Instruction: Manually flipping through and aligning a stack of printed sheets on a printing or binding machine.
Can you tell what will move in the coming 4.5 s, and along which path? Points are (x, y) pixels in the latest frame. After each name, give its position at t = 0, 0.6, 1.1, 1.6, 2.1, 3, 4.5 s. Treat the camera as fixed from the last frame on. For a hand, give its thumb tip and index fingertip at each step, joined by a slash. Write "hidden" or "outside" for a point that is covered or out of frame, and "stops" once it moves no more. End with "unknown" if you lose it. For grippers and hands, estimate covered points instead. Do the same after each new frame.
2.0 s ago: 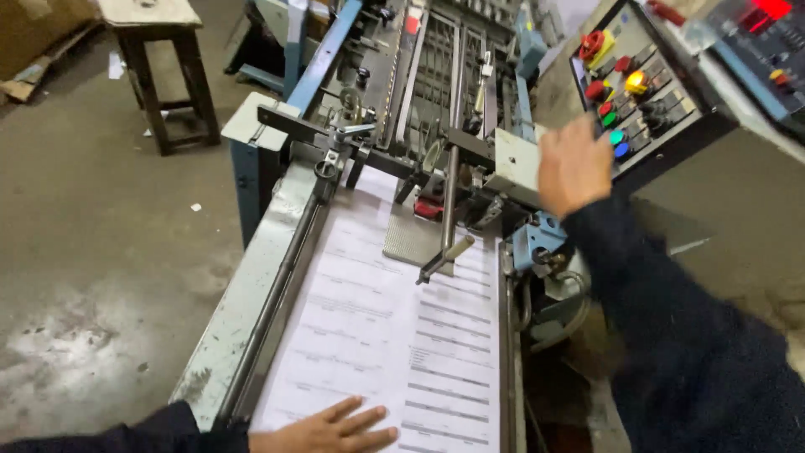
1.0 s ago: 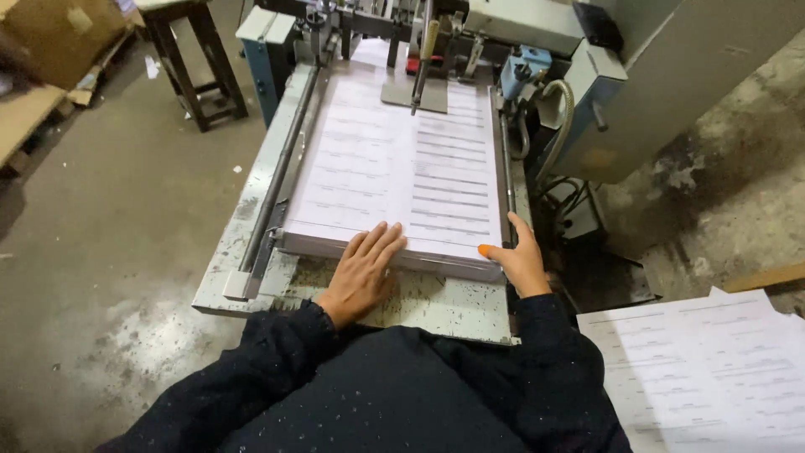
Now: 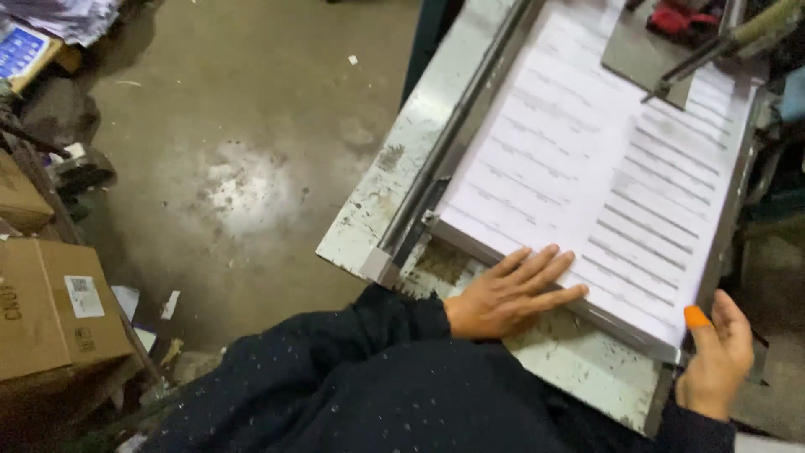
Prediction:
white printed sheet: hidden hidden hidden hidden hidden (641, 132) (645, 104)
left hand: (529, 284)/(579, 287) (524, 285)/(576, 289) (538, 290)/(566, 287) (530, 282)/(568, 286) (535, 294)/(585, 286) (539, 313)/(594, 288) (515, 296)/(599, 294)
right hand: (693, 311)/(722, 295) (689, 312)/(717, 296) (679, 308)/(703, 286) (654, 316)/(677, 278) (659, 317)/(711, 279) (672, 309)/(722, 290) outside

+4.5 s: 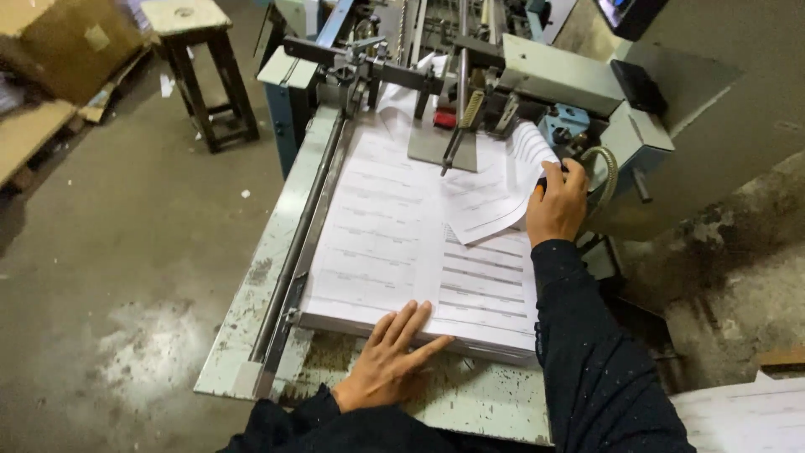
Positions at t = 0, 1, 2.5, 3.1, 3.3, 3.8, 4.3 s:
white printed sheet: (440, 176) (435, 209) hidden hidden hidden hidden hidden
left hand: (393, 360)/(448, 332) (421, 362)/(445, 337) (400, 360)/(443, 337) (412, 367)/(441, 336) (413, 370)/(442, 337) (416, 365)/(449, 336) (418, 361)/(451, 332)
right hand: (552, 187)/(546, 166) (447, 283)/(449, 298) (425, 255)/(411, 255) (521, 329)/(546, 291) (511, 332)/(546, 296) (510, 332)/(549, 297) (515, 337)/(551, 299)

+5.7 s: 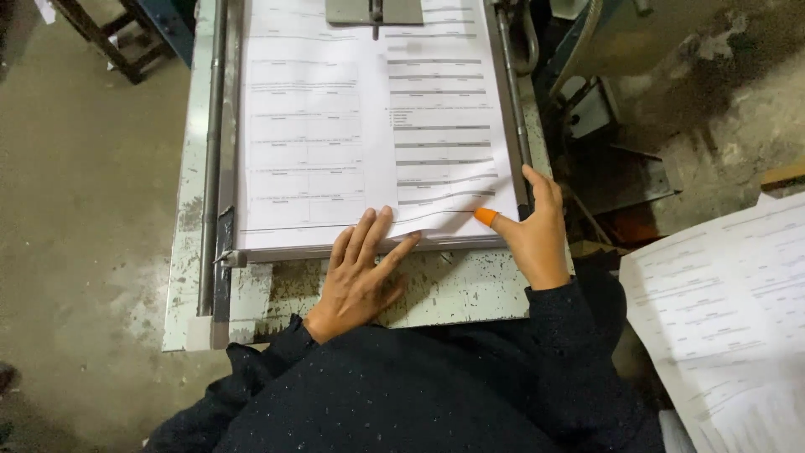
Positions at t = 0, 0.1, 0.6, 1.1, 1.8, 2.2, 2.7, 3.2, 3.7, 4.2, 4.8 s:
left hand: (401, 274)/(419, 237) (402, 272)/(420, 234) (402, 271)/(423, 236) (406, 273)/(427, 239) (407, 276)/(425, 240) (406, 281)/(426, 241) (411, 282)/(419, 243) (414, 284)/(415, 241) (416, 285)/(416, 241) (418, 286)/(411, 241) (423, 282)/(416, 240)
right hand: (477, 213)/(525, 167) (480, 211)/(526, 166) (474, 213)/(526, 167) (475, 218)/(526, 167) (471, 210)/(527, 169) (462, 201)/(525, 150) (469, 200)/(522, 162) (460, 200)/(517, 157) (468, 196)/(510, 160) (479, 222)/(494, 188) (483, 225)/(488, 191)

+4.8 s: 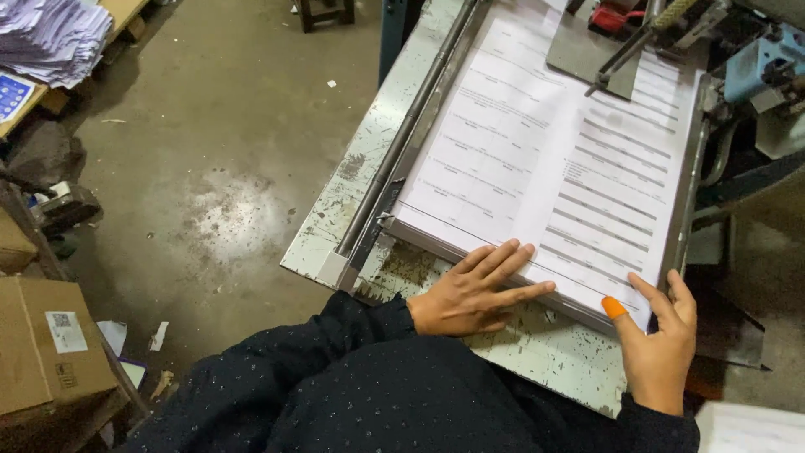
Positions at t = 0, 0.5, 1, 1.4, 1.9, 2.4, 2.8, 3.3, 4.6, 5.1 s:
left hand: (522, 326)/(547, 286) (508, 319)/(556, 289) (511, 314)/(558, 290) (505, 313)/(554, 290) (504, 311)/(541, 277) (501, 295)/(544, 277) (500, 294)/(541, 277) (500, 294)/(541, 278) (482, 283)/(539, 279) (501, 308)/(550, 282)
right hand: (611, 305)/(632, 277) (610, 296)/(627, 278) (610, 297)/(617, 284) (608, 297)/(619, 290) (609, 297)/(622, 283) (626, 300)/(637, 278) (624, 300)/(636, 279) (624, 302)/(636, 279) (624, 306)/(647, 280) (612, 302)/(642, 277)

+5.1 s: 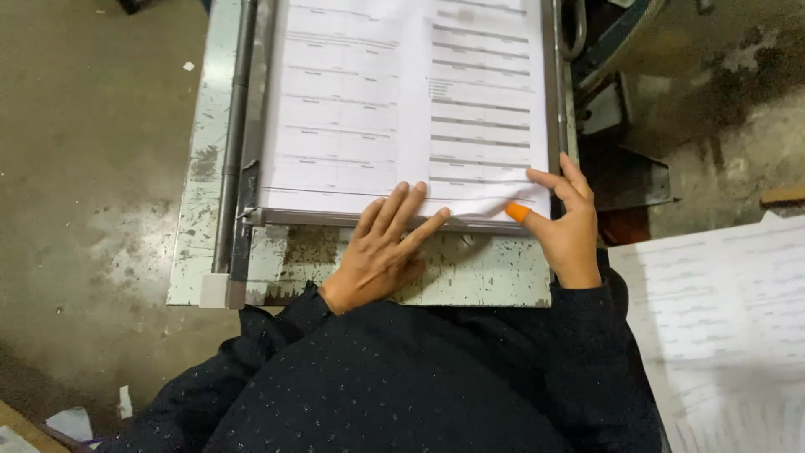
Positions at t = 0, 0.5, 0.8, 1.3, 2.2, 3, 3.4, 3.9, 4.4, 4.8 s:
white printed sheet: hidden hidden hidden hidden hidden (411, 30) (407, 23) outside hidden hidden
right hand: (510, 208)/(531, 173) (512, 206)/(527, 175) (522, 212)/(524, 180) (529, 213)/(524, 185) (532, 206)/(528, 179) (538, 196)/(537, 167) (510, 116)/(497, 117) (490, 149)/(475, 147) (534, 202)/(533, 166) (533, 204)/(531, 178)

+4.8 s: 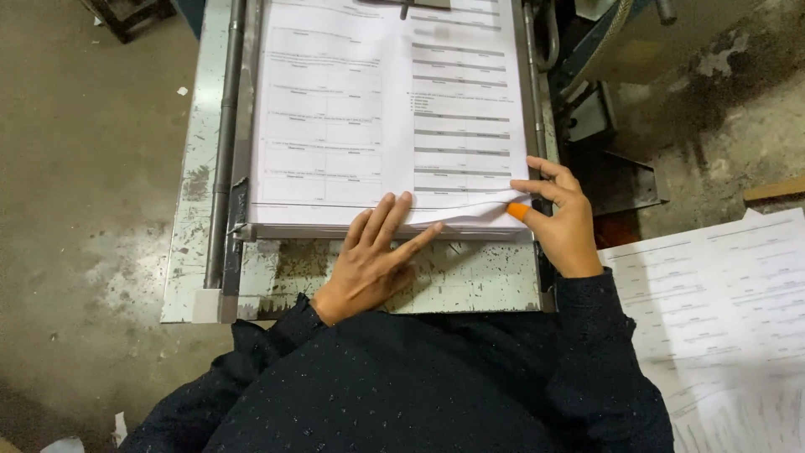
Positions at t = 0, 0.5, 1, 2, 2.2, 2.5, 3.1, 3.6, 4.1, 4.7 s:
right hand: (515, 210)/(511, 185) (519, 216)/(507, 187) (513, 205)/(507, 189) (522, 211)/(509, 194) (521, 213)/(510, 191) (524, 214)/(513, 189) (519, 213)/(511, 190) (525, 213)/(511, 192) (517, 210)/(515, 191) (525, 224)/(514, 191)

